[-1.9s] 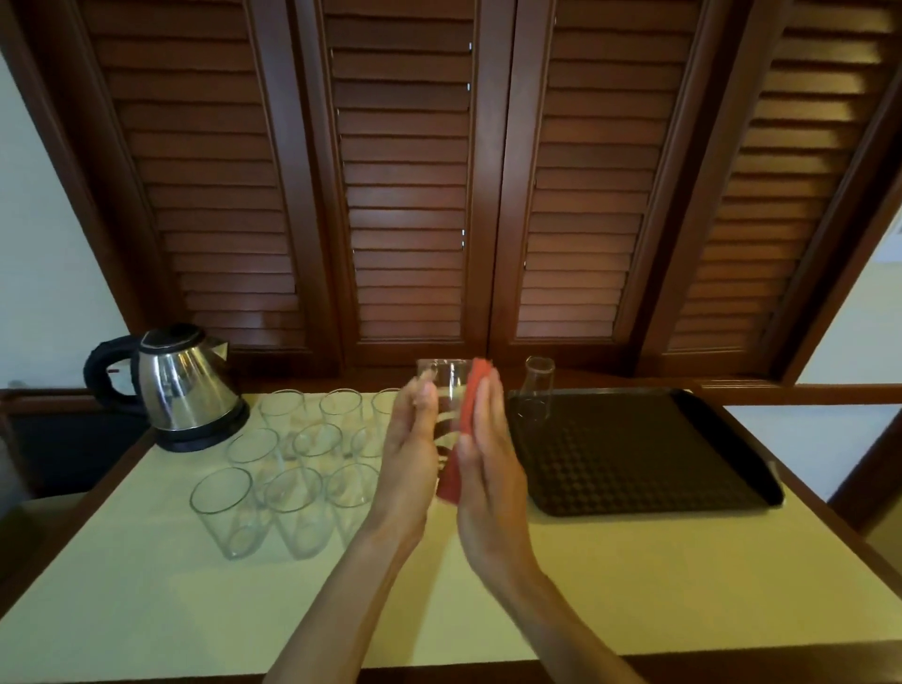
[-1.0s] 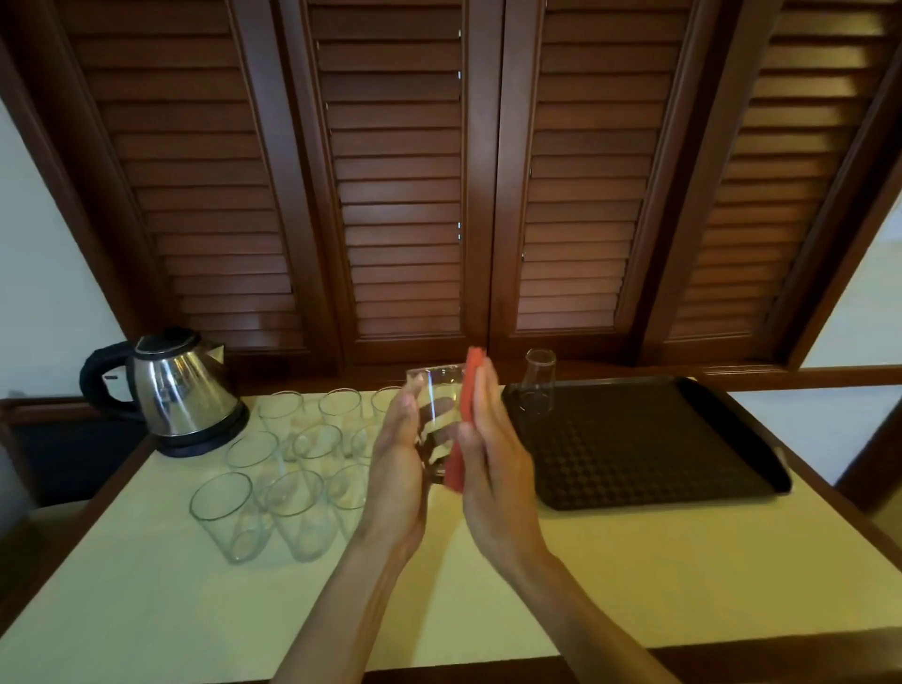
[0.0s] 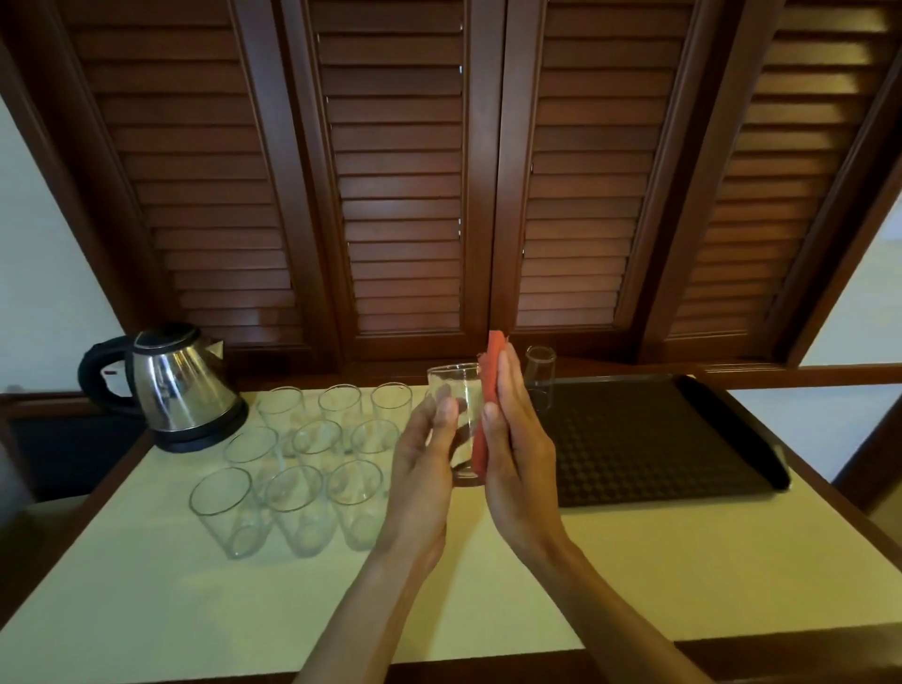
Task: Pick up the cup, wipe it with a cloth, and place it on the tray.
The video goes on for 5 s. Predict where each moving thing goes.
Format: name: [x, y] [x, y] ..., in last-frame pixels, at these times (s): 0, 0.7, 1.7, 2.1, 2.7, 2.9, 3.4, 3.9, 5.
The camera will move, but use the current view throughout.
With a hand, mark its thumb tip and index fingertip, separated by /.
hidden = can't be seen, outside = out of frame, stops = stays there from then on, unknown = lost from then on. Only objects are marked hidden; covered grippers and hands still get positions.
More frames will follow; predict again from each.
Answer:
clear drinking glass: [458, 420] [439, 418] [433, 414] [441, 439] [448, 436] [430, 421] [453, 444] [452, 441] [441, 420]
red cloth: [488, 399] [463, 416] [452, 448] [469, 445] [476, 428] [448, 456] [480, 419] [481, 427] [469, 406]
left hand: [450, 399]/[473, 384] [434, 397]/[465, 392] [416, 409]/[442, 390] [431, 428]/[453, 410] [438, 421]/[455, 406] [421, 404]/[472, 407] [446, 412]/[471, 402] [433, 409]/[453, 392] [453, 387]/[469, 384]
right hand: [488, 401]/[506, 352] [463, 425]/[477, 369] [456, 450]/[466, 394] [469, 445]/[488, 392] [476, 427]/[491, 378] [447, 467]/[456, 408] [480, 424]/[495, 369] [479, 426]/[496, 377] [469, 410]/[484, 363]

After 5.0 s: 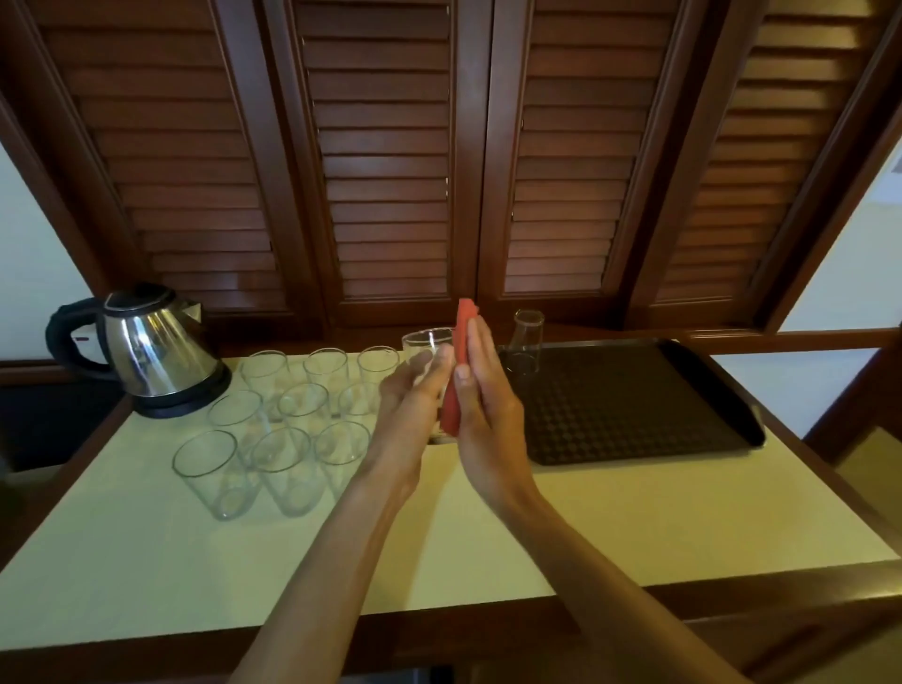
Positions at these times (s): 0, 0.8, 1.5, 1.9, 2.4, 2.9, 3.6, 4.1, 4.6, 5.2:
clear drinking glass: [430, 378] [441, 381] [441, 360] [423, 335] [415, 345] [445, 363] [431, 367] [438, 349] [417, 338] [417, 343]
red cloth: [458, 364] [470, 370] [484, 400] [473, 387] [474, 379] [471, 405] [442, 323] [466, 334] [441, 358] [437, 342]
left hand: [442, 344]/[458, 342] [446, 364]/[464, 351] [460, 375]/[421, 324] [437, 342]/[394, 313] [425, 348]/[386, 321] [477, 386]/[423, 332] [421, 355]/[451, 344] [409, 352]/[454, 337] [394, 345]/[429, 328] [417, 343]/[440, 324]
right hand: [458, 367]/[474, 320] [470, 374]/[483, 326] [469, 407]/[470, 349] [478, 400]/[470, 334] [474, 395]/[475, 326] [480, 395]/[454, 367] [450, 374]/[437, 316] [473, 355]/[476, 300] [456, 400]/[445, 344] [439, 380]/[434, 329]

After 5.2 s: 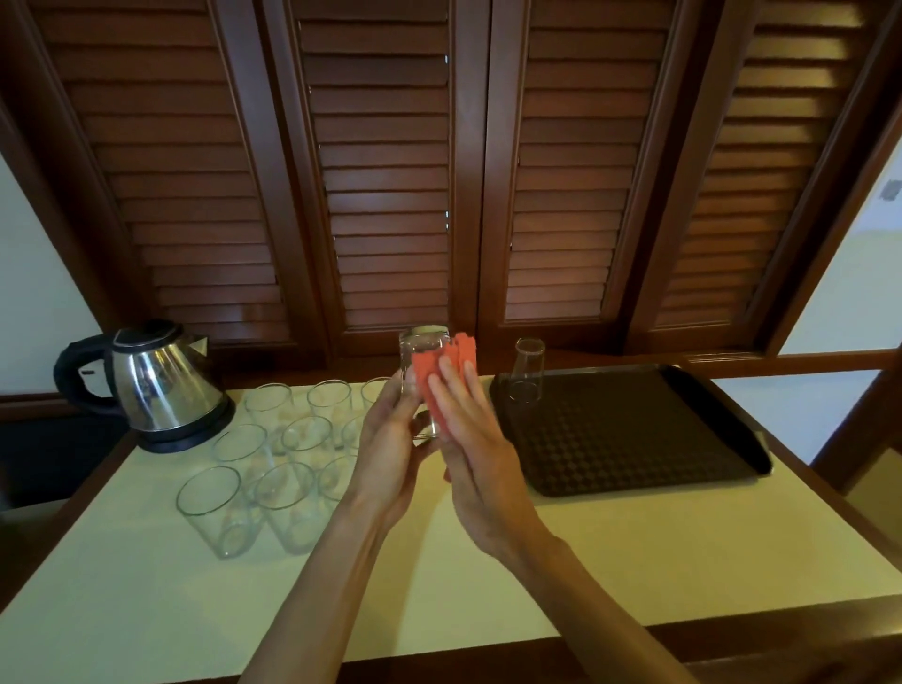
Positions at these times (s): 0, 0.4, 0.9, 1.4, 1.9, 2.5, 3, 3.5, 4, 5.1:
clear drinking glass: [421, 378] [441, 411] [419, 392] [440, 406] [449, 403] [425, 401] [417, 382] [436, 394] [427, 396] [459, 415]
red cloth: [441, 378] [463, 376] [438, 404] [468, 383] [476, 409] [447, 385] [433, 390] [459, 358] [450, 391] [487, 403]
left hand: [421, 378]/[443, 359] [436, 392]/[462, 378] [406, 371]/[439, 365] [416, 389]/[456, 385] [437, 389]/[451, 364] [406, 392]/[442, 378] [397, 373]/[435, 362] [426, 376]/[450, 369] [423, 372]/[448, 361] [431, 389]/[458, 384]
right hand: [444, 416]/[438, 365] [467, 387]/[472, 340] [447, 431]/[442, 381] [466, 407]/[475, 355] [477, 408]/[485, 360] [450, 412]/[453, 359] [436, 429]/[435, 375] [463, 383]/[469, 336] [457, 410]/[459, 359] [485, 404]/[494, 353]

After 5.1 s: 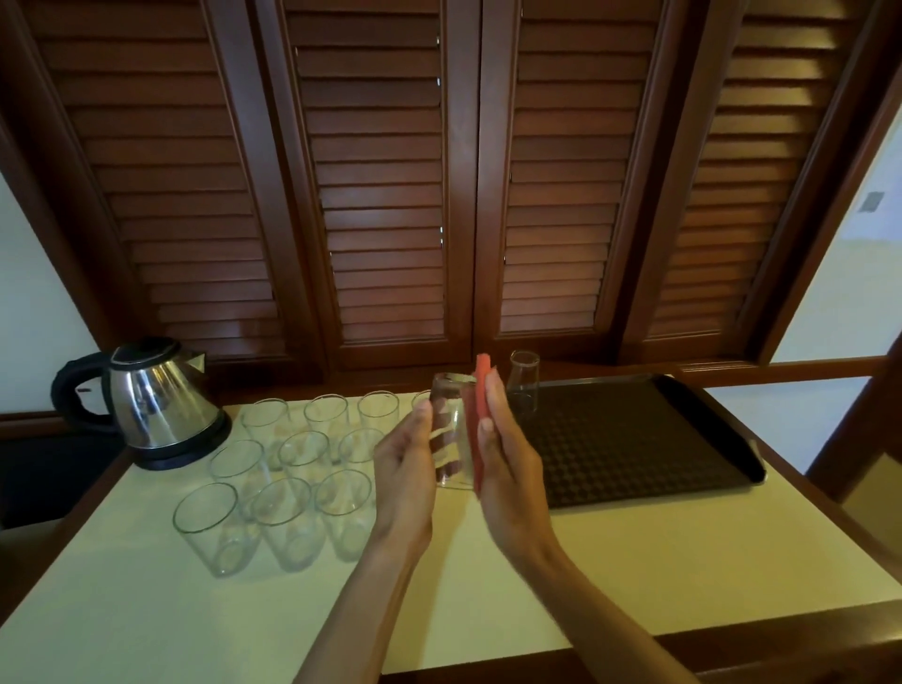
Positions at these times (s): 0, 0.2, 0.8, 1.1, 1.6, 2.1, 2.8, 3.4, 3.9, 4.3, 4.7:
clear drinking glass: [454, 429] [452, 426] [435, 418] [396, 397] [419, 408] [429, 405] [428, 391] [443, 396] [418, 399] [458, 418] [445, 437]
red cloth: [481, 416] [477, 424] [469, 431] [472, 463] [461, 425] [454, 420] [463, 409] [447, 406] [481, 485] [473, 398] [458, 398]
left hand: [426, 403]/[452, 398] [456, 403]/[462, 386] [447, 408]/[444, 389] [398, 376]/[407, 381] [427, 398]/[442, 404] [423, 405]/[444, 401] [428, 399]/[442, 386] [440, 402]/[452, 391] [430, 407]/[425, 375] [451, 392]/[481, 371] [427, 400]/[472, 384]
right hand: [479, 417]/[487, 367] [481, 418]/[485, 372] [479, 414]/[462, 379] [504, 444]/[481, 420] [477, 503]/[427, 440] [472, 504]/[425, 441] [473, 489]/[420, 411] [440, 492]/[410, 386] [516, 526]/[468, 444] [460, 400]/[476, 339] [449, 415]/[463, 351]

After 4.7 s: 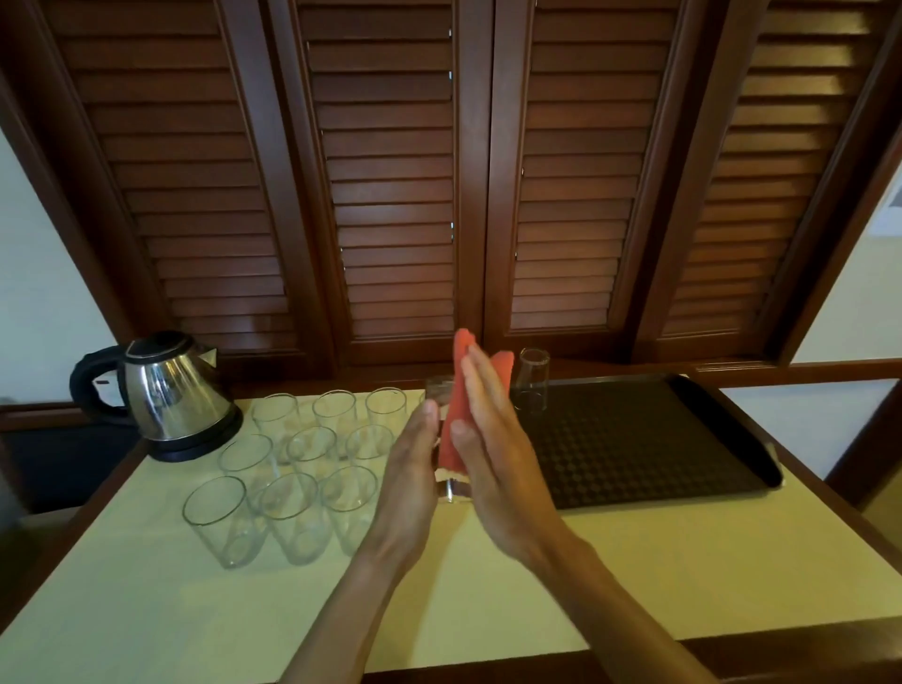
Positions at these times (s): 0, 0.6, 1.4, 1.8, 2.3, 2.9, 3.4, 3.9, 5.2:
clear drinking glass: [448, 437] [451, 435] [476, 432] [516, 429] [555, 405] [550, 407] stops
clear drinking glass: [438, 415] [438, 415] [438, 415] [438, 415] [438, 415] [438, 415] [438, 415] [438, 415] [467, 365]
red cloth: [462, 398] [474, 395] [550, 399] [591, 468] [592, 473] [591, 473] [591, 472] [589, 473] [541, 356]
left hand: [431, 398]/[477, 383] [469, 482]/[454, 439] [512, 458]/[482, 426] [535, 433]/[515, 423] [573, 422]/[548, 394] [567, 421]/[539, 397] [563, 419]/[533, 395] [530, 406]/[505, 378] [463, 362]/[443, 329]
right hand: [452, 415]/[467, 349] [464, 430]/[451, 382] [551, 406]/[533, 384] [591, 492]/[572, 470] [597, 500]/[588, 489] [591, 503]/[585, 484] [591, 504]/[585, 484] [589, 504]/[585, 485] [562, 344]/[557, 325]

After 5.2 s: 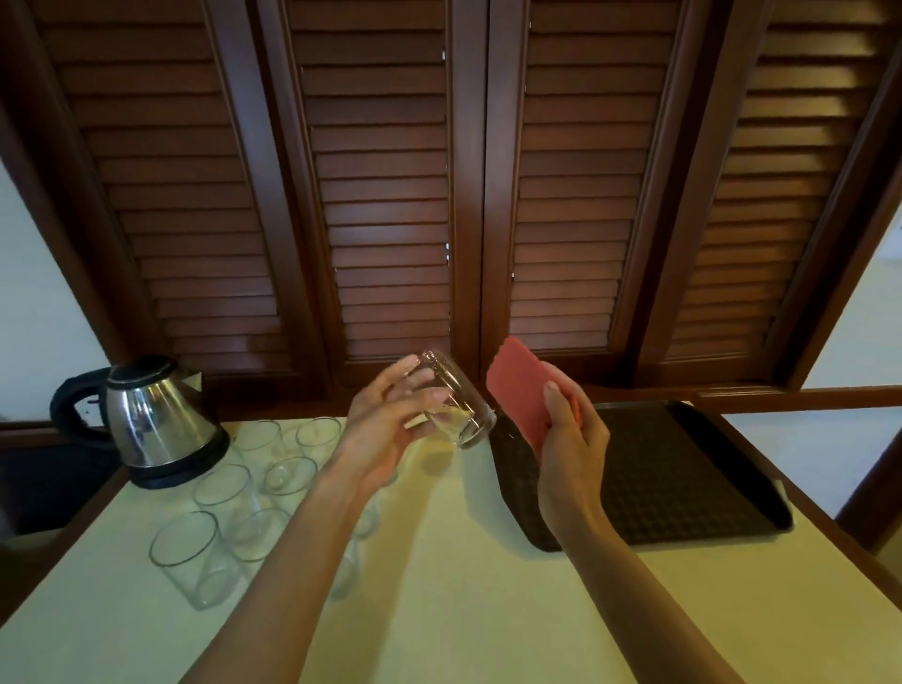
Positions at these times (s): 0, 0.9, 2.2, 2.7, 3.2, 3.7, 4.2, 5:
clear drinking glass: [451, 399] [382, 428] [389, 425] [408, 458] [393, 431] [394, 437] [407, 438] [394, 417]
red cloth: [526, 394] [418, 409] [413, 446] [441, 434] [414, 476] [425, 429] [441, 439] [417, 443]
left hand: [444, 398]/[427, 360] [374, 402]/[427, 399] [364, 400]/[437, 408] [371, 415]/[421, 410] [370, 403]/[415, 401] [399, 417]/[433, 408] [408, 405]/[427, 394] [382, 407]/[425, 397]
right hand: [548, 381]/[542, 361] [431, 494]/[456, 448] [390, 485]/[409, 414] [413, 448]/[444, 386] [394, 511]/[415, 435] [405, 455]/[422, 393] [424, 451]/[445, 396] [400, 476]/[419, 408]

